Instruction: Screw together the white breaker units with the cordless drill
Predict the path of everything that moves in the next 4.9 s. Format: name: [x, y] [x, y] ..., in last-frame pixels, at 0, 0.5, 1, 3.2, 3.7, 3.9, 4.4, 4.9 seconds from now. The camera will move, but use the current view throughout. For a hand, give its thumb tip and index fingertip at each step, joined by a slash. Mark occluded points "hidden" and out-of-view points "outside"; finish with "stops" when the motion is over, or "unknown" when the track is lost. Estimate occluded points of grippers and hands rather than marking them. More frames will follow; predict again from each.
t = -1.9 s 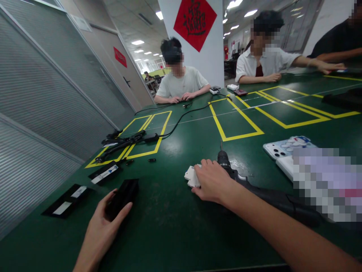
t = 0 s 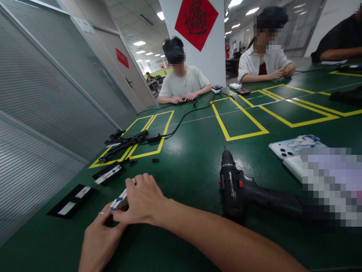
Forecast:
black plastic mounting base: [113, 218] [132, 205] [138, 199] hidden hidden hidden [138, 192] [133, 199]
left hand: [129, 213]/[122, 203] [119, 200]/[120, 195] [125, 195]/[127, 191] unknown
right hand: [112, 213]/[131, 186] [149, 169]/[148, 158] [154, 172]/[154, 174] [122, 206]/[125, 201] [123, 204]/[127, 202] [124, 205]/[127, 202] [128, 196]/[141, 181] [124, 199]/[122, 188]

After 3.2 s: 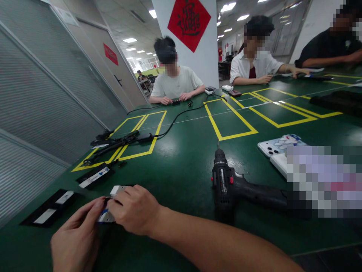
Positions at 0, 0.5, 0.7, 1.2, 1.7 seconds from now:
black plastic mounting base: hidden hidden hidden [128, 194] [123, 202]
right hand: [111, 209]/[114, 203] [111, 208]/[116, 205] [112, 208]/[116, 205] [117, 199]/[131, 183] [113, 202]/[111, 191]

